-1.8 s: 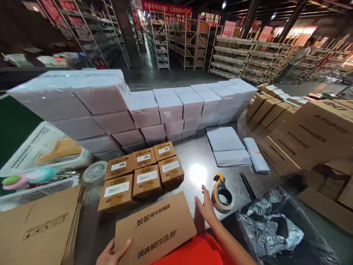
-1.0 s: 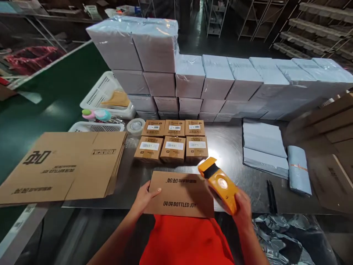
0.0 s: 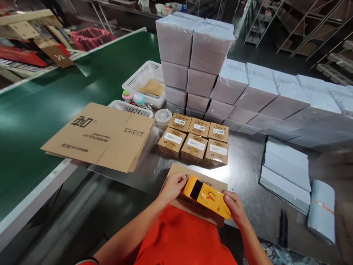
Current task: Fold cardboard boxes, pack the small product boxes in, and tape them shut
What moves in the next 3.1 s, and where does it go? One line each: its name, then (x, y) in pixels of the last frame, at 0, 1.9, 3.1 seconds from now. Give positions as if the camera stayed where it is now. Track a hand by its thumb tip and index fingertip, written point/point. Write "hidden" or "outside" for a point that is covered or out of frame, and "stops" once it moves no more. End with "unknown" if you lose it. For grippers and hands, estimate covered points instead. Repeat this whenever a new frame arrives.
brown BOTTLED JOY cardboard box: (194, 193) (190, 194) (186, 194)
yellow tape dispenser: (208, 197) (185, 187) (245, 213)
left hand: (186, 178)/(183, 183) (161, 197)/(167, 176) (161, 197)/(169, 170)
right hand: (223, 195)/(225, 205) (193, 180)/(205, 194) (254, 215)/(254, 218)

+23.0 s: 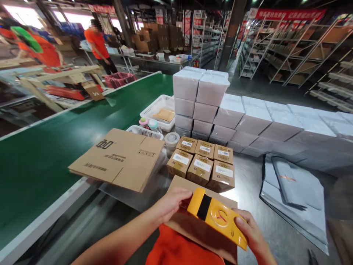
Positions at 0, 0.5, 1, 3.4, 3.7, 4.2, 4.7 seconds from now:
brown BOTTLED JOY cardboard box: (197, 221) (197, 221) (197, 221) (196, 205) (201, 221) (202, 219) (203, 219)
yellow tape dispenser: (217, 216) (213, 212) (204, 209) (206, 207) (207, 212) (213, 217) (272, 251)
left hand: (197, 193)/(194, 201) (187, 193)/(184, 199) (145, 173)/(142, 180) (171, 234)/(185, 179) (165, 234)/(189, 181) (165, 236)/(188, 187) (162, 234)/(187, 190)
right hand: (234, 217)/(232, 230) (228, 214)/(227, 226) (212, 203)/(219, 219) (218, 197)/(222, 202) (214, 202)/(224, 220) (221, 206)/(230, 224) (286, 253)/outside

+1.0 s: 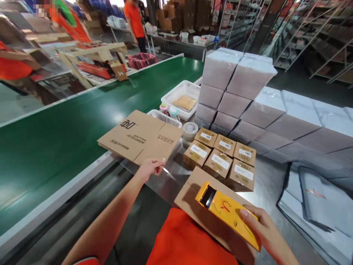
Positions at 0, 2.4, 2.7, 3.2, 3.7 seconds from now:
brown BOTTLED JOY cardboard box: (212, 213) (216, 204) (219, 222) (220, 219) (219, 218)
yellow tape dispenser: (227, 212) (228, 210) (232, 218) (238, 224) outside
left hand: (167, 160)/(162, 166) (189, 226)/(206, 175) (182, 223)/(209, 177) (181, 224)/(206, 183) (178, 222)/(205, 186)
right hand: (239, 210)/(242, 227) (245, 205)/(247, 210) (244, 211)/(250, 230) (252, 217)/(257, 236) outside

